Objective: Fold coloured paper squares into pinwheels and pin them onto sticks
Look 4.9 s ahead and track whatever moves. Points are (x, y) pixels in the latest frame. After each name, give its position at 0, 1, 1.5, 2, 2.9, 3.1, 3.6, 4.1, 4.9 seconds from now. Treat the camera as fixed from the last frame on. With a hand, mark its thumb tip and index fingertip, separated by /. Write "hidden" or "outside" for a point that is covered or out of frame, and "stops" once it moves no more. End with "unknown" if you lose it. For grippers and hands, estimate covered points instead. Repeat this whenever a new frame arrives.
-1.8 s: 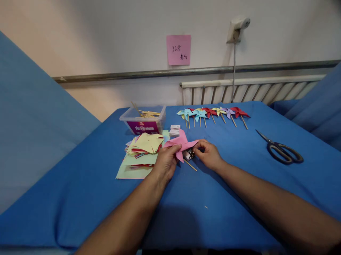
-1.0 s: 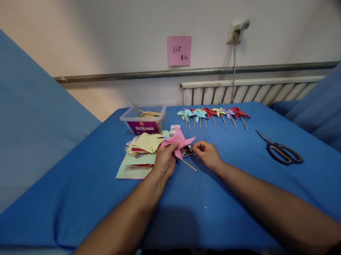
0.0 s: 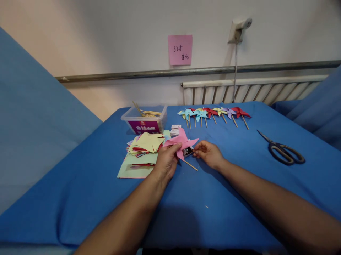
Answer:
right hand: (193, 153)/(195, 151) (192, 157)/(189, 156) (192, 156)/(189, 153) (191, 154)/(190, 149) (192, 150)/(189, 150) (193, 149)/(190, 150) (191, 152)/(189, 147) (192, 156)/(189, 153) (190, 155)/(191, 159)

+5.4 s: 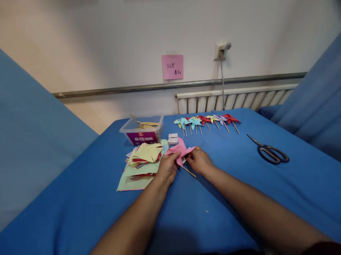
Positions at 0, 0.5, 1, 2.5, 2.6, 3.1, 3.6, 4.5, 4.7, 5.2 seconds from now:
right hand: (188, 157)/(188, 159) (192, 152)/(193, 154) (196, 161)/(195, 161) (198, 160)/(195, 162) (198, 159)/(196, 161) (197, 157)/(198, 158) (199, 160)/(198, 162) stops

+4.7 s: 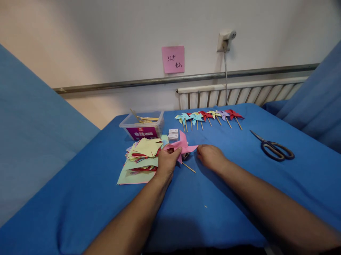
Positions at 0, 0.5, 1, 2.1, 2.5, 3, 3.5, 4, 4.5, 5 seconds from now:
right hand: (200, 155)/(199, 155) (201, 154)/(199, 155) (201, 155)/(201, 156) (188, 152)/(190, 153) (189, 151)/(192, 152) (189, 150)/(193, 151) (189, 151)/(192, 152) stops

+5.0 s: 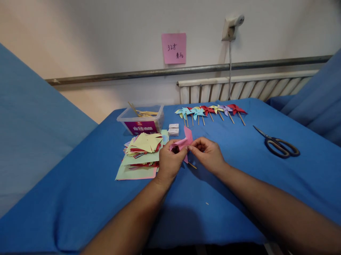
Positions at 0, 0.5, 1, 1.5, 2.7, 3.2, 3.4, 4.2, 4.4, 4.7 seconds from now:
right hand: (189, 147)/(191, 149) (190, 147)/(191, 149) (189, 146)/(190, 142) (189, 146)/(189, 146) (191, 146)/(190, 147) (191, 147)/(190, 147) stops

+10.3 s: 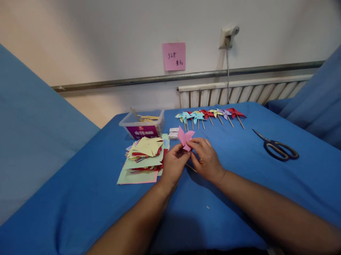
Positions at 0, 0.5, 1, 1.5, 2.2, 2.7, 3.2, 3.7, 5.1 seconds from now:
pink paper pinwheel: (186, 140) (184, 137) (180, 142) (177, 141) (176, 141) (176, 141) (177, 142) (182, 144) (184, 144)
wooden stick: (191, 168) (191, 168) (191, 168) (191, 168) (189, 161) (198, 146) (195, 155) (189, 163) (188, 163)
left hand: (192, 152)/(191, 143) (188, 149)/(187, 143) (183, 145)/(184, 148) (178, 143)/(177, 146) (177, 143)/(175, 145) (178, 143)/(177, 145) (178, 144)/(177, 147) (184, 147)/(183, 152) (185, 147)/(185, 151)
right hand: (193, 152)/(185, 143) (193, 155)/(184, 144) (191, 157)/(184, 146) (194, 147)/(194, 145) (194, 165)/(189, 163) (195, 146)/(197, 145) (193, 149)/(188, 151) (187, 156)/(186, 163) (185, 157)/(186, 164)

